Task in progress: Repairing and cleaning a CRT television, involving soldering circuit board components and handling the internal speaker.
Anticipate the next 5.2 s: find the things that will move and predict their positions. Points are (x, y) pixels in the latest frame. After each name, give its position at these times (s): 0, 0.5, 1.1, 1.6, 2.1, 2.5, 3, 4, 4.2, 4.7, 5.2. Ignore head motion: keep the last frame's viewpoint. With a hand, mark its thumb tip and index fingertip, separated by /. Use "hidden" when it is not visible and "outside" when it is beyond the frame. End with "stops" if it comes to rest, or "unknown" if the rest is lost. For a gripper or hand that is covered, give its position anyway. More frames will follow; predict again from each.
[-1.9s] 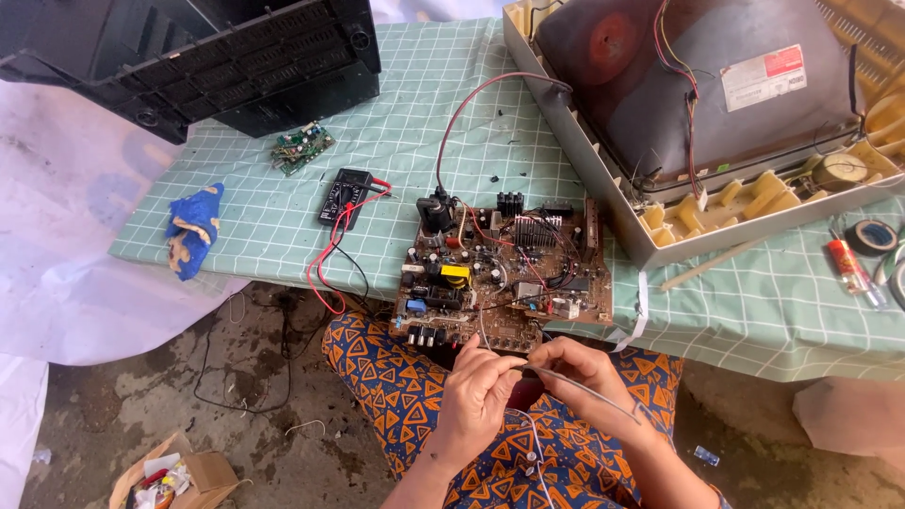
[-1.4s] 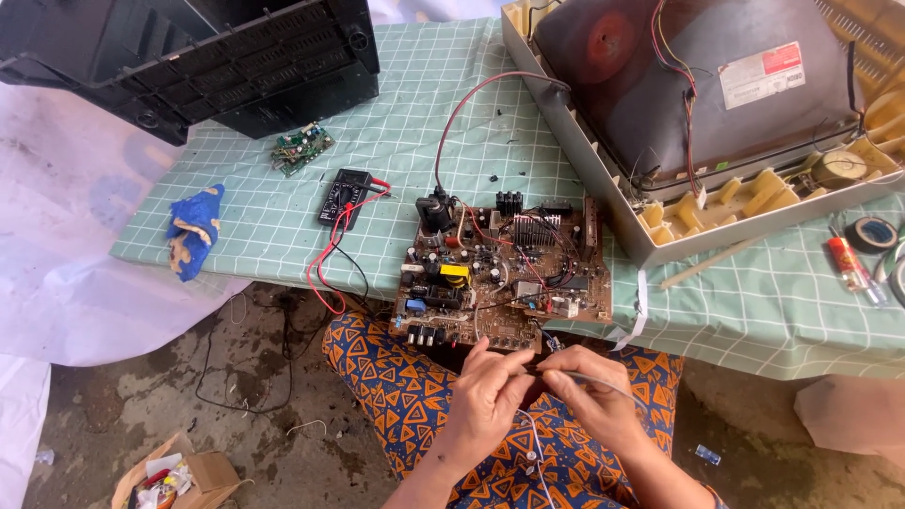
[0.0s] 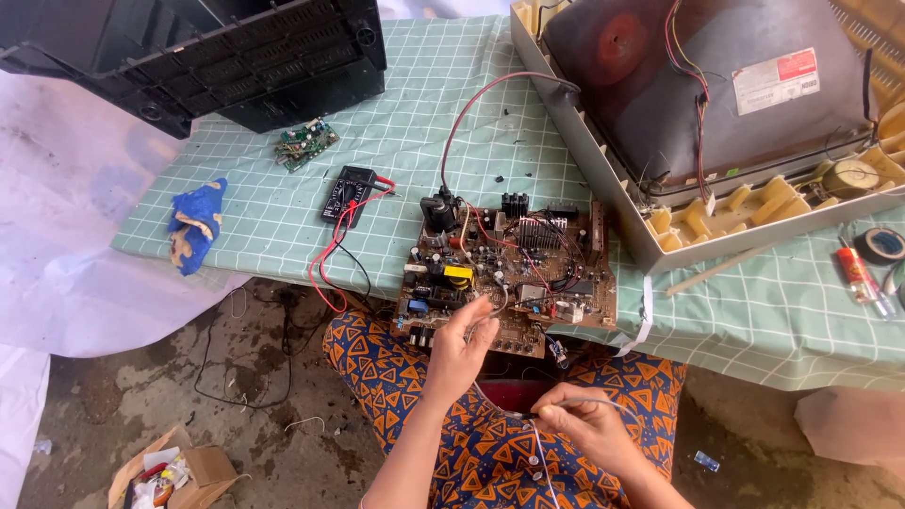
grey-white cable: (498, 406) (497, 376) (463, 359) (457, 342) (455, 345) (451, 338) (457, 338) (474, 319) stops
left hand: (495, 322)/(488, 295) (468, 316)/(476, 308) (450, 323)/(458, 330) (438, 318)/(442, 319) (437, 319)/(448, 325) (440, 315)/(448, 326) (447, 318)/(453, 331) (467, 318)/(468, 314) (456, 299)/(462, 295) (457, 291)/(463, 295) (465, 295)/(464, 303)
right hand: (540, 409)/(534, 416) (500, 423)/(503, 439) (456, 306)/(448, 308) (449, 310)/(448, 320) (459, 301)/(459, 306) (446, 311)/(438, 314) (460, 303)/(462, 308) (468, 304)/(466, 314) (471, 300)/(468, 315) (476, 300)/(472, 318) (466, 308)/(463, 320)

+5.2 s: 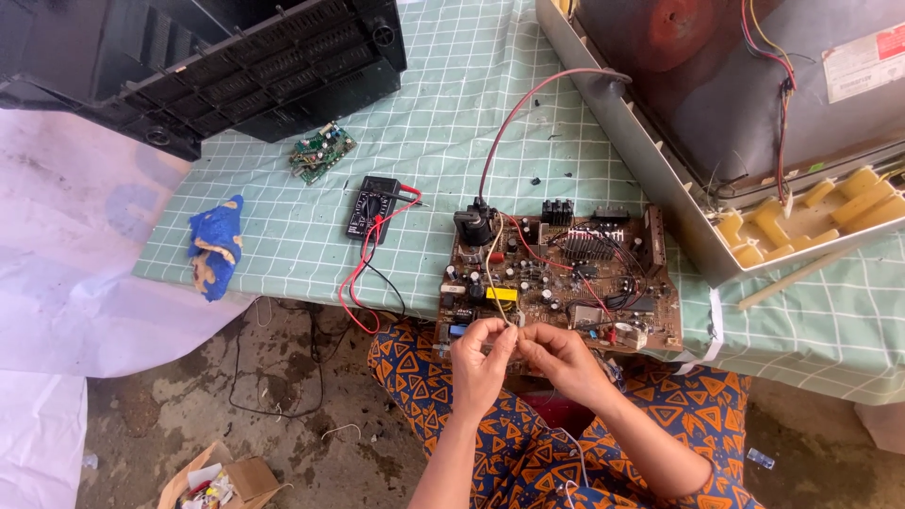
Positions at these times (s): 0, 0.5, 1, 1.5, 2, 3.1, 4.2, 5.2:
brown TV circuit board: (557, 290) (557, 290) (557, 290) (557, 290) (557, 290) (553, 296) (543, 303) (538, 282)
grey-white cable: (513, 332) (553, 332) (518, 293) (613, 205) (591, 151) (565, 137) stops
left hand: (515, 328)/(514, 335) (528, 374)/(521, 350) (482, 353)/(506, 345) (499, 354)/(509, 336) (530, 395)/(542, 392) (437, 310)/(445, 322) (432, 324)/(439, 323) (422, 296)/(413, 327)
right hand: (515, 340)/(513, 352) (571, 306)/(560, 304) (525, 425)/(511, 410) (628, 296)/(628, 316) (547, 209)/(557, 208) (679, 313)/(680, 300) (659, 294)/(674, 286) (658, 268)/(665, 269)

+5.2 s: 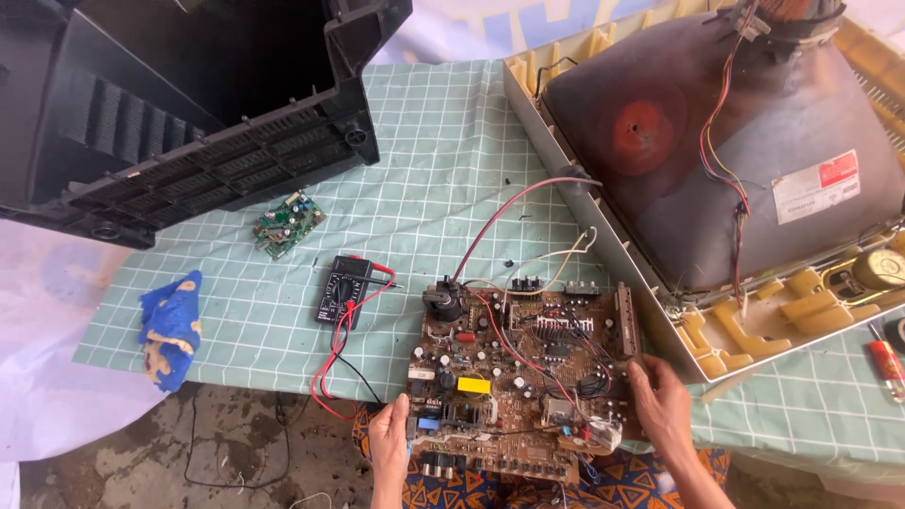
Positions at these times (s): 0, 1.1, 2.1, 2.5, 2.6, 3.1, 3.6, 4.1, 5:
brown TV circuit board: (520, 382) (494, 383) (503, 346) (504, 348) (502, 348) (505, 351) stops
left hand: (403, 397)/(394, 431) (374, 421)/(368, 456) (396, 361)/(383, 394) (402, 364)/(386, 391) (402, 365)/(384, 391) (396, 375)/(396, 379) (411, 408)/(411, 401) (534, 491)/(527, 476) (524, 456)/(514, 448)
right hand: (635, 368)/(639, 362) (608, 358)/(611, 346) (606, 330)/(611, 323) (605, 337)/(616, 326) (602, 344)/(617, 329) (616, 387)/(621, 364) (626, 419)/(622, 401) (621, 458)/(614, 444) (627, 462)/(617, 463)

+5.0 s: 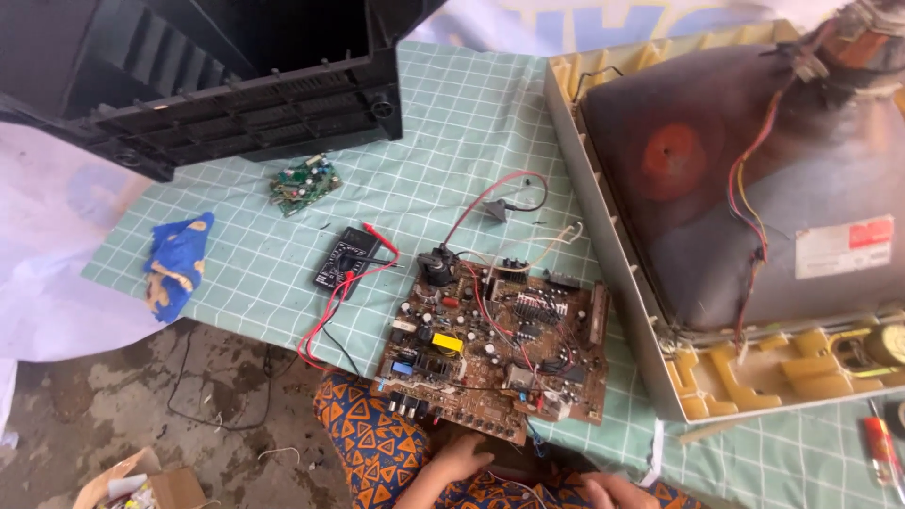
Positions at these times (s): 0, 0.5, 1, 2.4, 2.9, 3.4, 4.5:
black multimeter with test leads: (346, 262) (346, 262) (347, 260) (470, 118) (462, 177) (456, 183) (456, 183)
left hand: (492, 452)/(484, 442) (331, 359)/(321, 351) (346, 298)/(339, 306) (447, 134)/(440, 145) (441, 197)/(432, 197) (377, 271)/(369, 251) (372, 371)/(381, 395)
right hand: (590, 479)/(580, 478) (588, 411)/(584, 408) (605, 403)/(604, 404) unknown

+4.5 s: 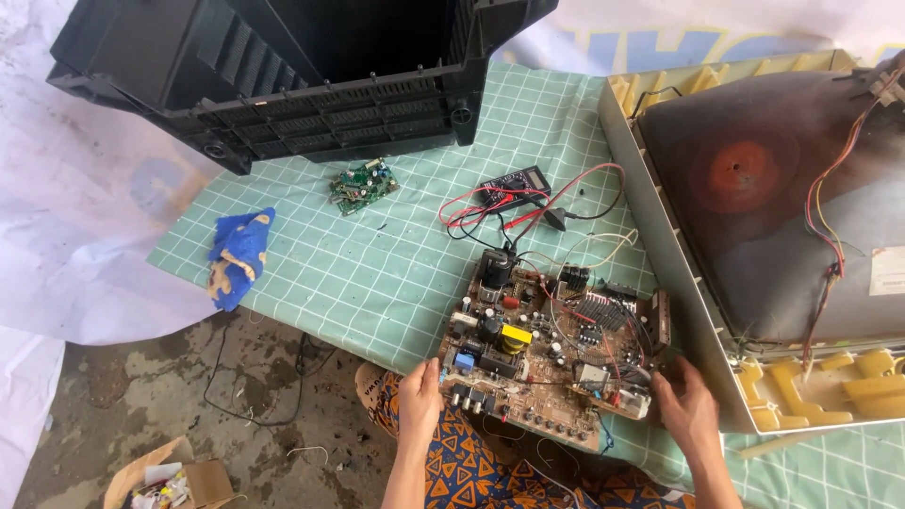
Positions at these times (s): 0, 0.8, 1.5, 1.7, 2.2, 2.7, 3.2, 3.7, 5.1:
brown TV circuit board: (554, 353) (558, 349) (426, 318) (408, 313) (402, 283) (402, 288) (392, 296) (374, 300) (374, 300)
left hand: (435, 362)/(442, 387) (419, 368)/(437, 360) (305, 355)/(311, 342) (293, 341)/(301, 330) (292, 295)/(295, 292) (297, 297)/(302, 299) (281, 318)/(278, 311) (310, 339)/(294, 334) (515, 204)/(500, 165)
right hand: (657, 374)/(682, 359) (680, 358)/(670, 356) (530, 319)/(528, 314) (498, 314)/(499, 310) (485, 294)/(488, 305) (479, 297)/(487, 299) (485, 315)/(491, 304) (606, 417)/(594, 405) unknown

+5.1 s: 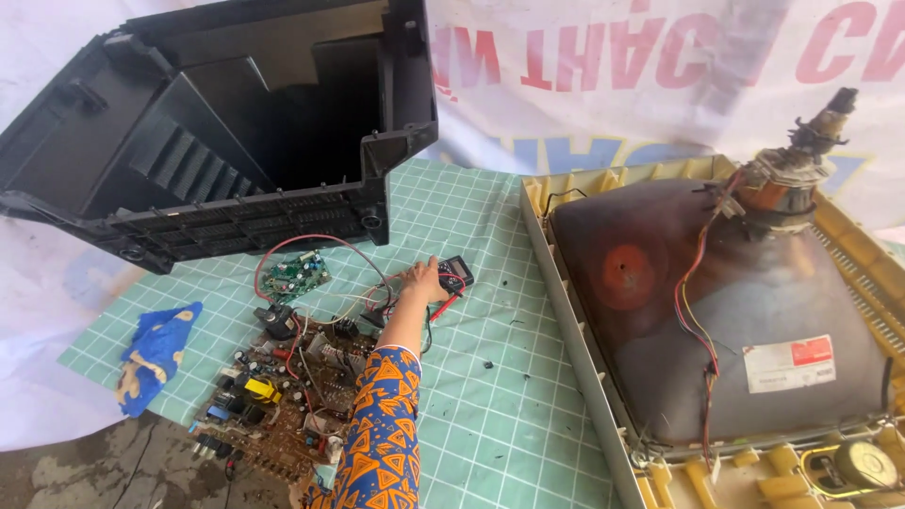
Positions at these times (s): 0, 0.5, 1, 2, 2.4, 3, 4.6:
black multimeter with test leads: (444, 279) (401, 271) stops
left hand: (447, 295)/(433, 257) (416, 281)/(387, 256) (512, 353)/(502, 345) (508, 288)/(507, 281) (521, 304)/(521, 304) (520, 377)/(522, 378) (541, 488)/(534, 491)

